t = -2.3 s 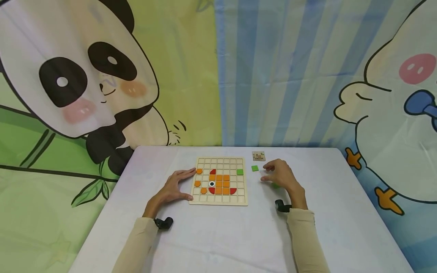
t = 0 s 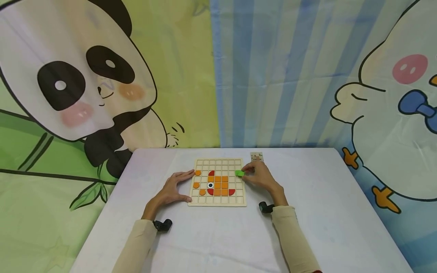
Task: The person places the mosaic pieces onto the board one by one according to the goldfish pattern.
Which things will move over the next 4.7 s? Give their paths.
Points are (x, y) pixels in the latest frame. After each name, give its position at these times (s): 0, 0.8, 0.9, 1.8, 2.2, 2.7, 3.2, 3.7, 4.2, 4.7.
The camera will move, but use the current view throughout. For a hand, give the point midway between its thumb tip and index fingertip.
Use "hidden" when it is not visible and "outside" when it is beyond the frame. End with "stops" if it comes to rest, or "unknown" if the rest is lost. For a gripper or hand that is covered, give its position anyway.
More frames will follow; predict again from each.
green square mosaic tile: (240, 174) (233, 173) stops
green square mosaic tile: (253, 169) (253, 169) (253, 169) (253, 169) (253, 169) (253, 169) (253, 169) (253, 169) (250, 168) (237, 166)
right hand: (241, 175) (233, 173) (233, 173) (229, 173) (230, 173) (230, 173) (236, 170) (251, 168) (249, 170) (236, 167)

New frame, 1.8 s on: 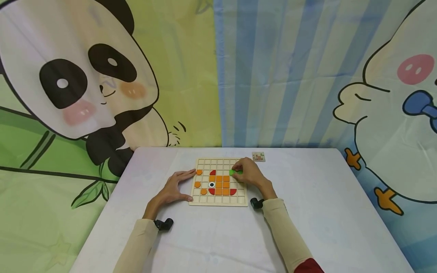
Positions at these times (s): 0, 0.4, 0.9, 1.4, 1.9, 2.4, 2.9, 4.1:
green square mosaic tile: (255, 169) (255, 169) (255, 169) (255, 169) (255, 169) (251, 168) (239, 166) (233, 167)
right hand: (231, 173) (232, 172) (232, 173) (237, 170) (253, 168) (251, 170) (237, 166) (232, 167)

